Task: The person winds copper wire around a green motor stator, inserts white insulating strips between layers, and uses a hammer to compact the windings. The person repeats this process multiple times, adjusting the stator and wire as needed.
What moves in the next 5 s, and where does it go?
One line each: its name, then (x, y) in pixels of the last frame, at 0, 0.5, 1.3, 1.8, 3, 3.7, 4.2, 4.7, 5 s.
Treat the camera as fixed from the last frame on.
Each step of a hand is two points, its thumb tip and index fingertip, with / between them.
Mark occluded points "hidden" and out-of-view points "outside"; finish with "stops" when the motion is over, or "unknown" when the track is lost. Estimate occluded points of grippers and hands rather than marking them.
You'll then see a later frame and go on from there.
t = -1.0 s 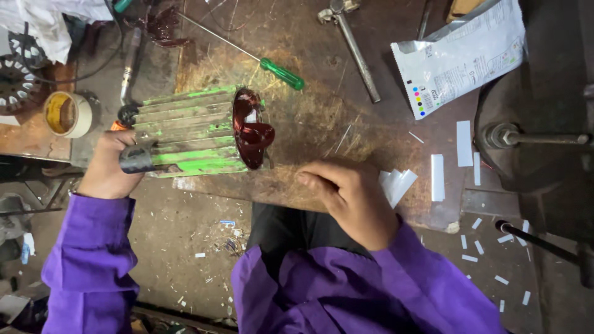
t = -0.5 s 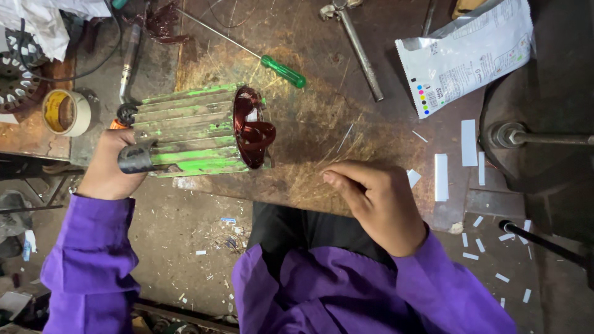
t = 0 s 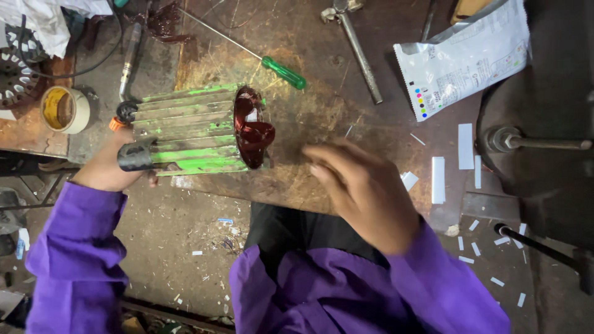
green motor stator with copper windings: (197, 131) (196, 137) (182, 147) (187, 171) (188, 155) (196, 144) (198, 143) (188, 148) (175, 149)
left hand: (165, 156)/(176, 150) (174, 149)/(181, 154) (91, 187)/(97, 168) (44, 173)/(110, 120) (238, 226)/(203, 212) (237, 204)/(214, 198) (243, 194)/(222, 192) (239, 204)/(219, 197) (85, 202)/(110, 174)
right hand: (308, 173)/(302, 155) (279, 155)/(253, 132) (254, 101)/(252, 84) (229, 237)/(257, 171) (253, 207)/(241, 188) (260, 184)/(253, 166) (262, 188)/(248, 177) (260, 198)/(238, 184) (324, 105)/(341, 79)

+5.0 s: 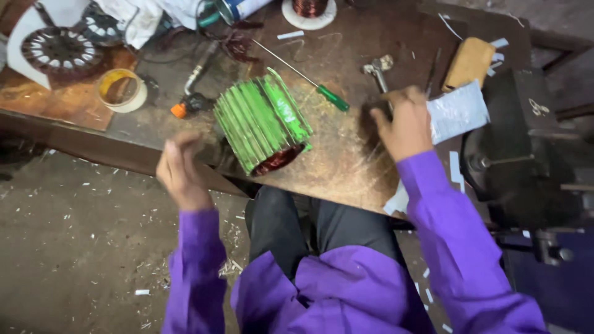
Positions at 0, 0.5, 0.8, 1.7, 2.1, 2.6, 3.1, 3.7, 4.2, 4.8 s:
green motor stator with copper windings: (263, 124) (262, 139) (267, 141) (265, 98) (267, 96) (278, 87) (275, 86) (273, 84) (275, 77) (277, 84)
metal-handled hammer: (384, 89) (381, 95) (394, 111) (401, 109) (337, 139) (383, 131) (370, 122) (356, 120) (364, 117) (388, 114)
left hand: (179, 146)/(197, 135) (236, 144)/(217, 129) (262, 182)/(228, 157) (239, 96)/(230, 98) (241, 89)/(232, 86) (248, 85)/(238, 77) (249, 63)/(243, 71) (247, 56)/(241, 66) (253, 52)/(246, 61) (256, 61)/(255, 69)
right hand: (367, 115)/(378, 103) (382, 97)/(393, 89) (391, 130)/(385, 131) (380, 129)/(378, 105) (354, 149)/(350, 130) (353, 151)/(352, 134) (358, 140)/(362, 121) (338, 131)/(341, 113) (356, 126)/(363, 107) (314, 139)/(313, 121)

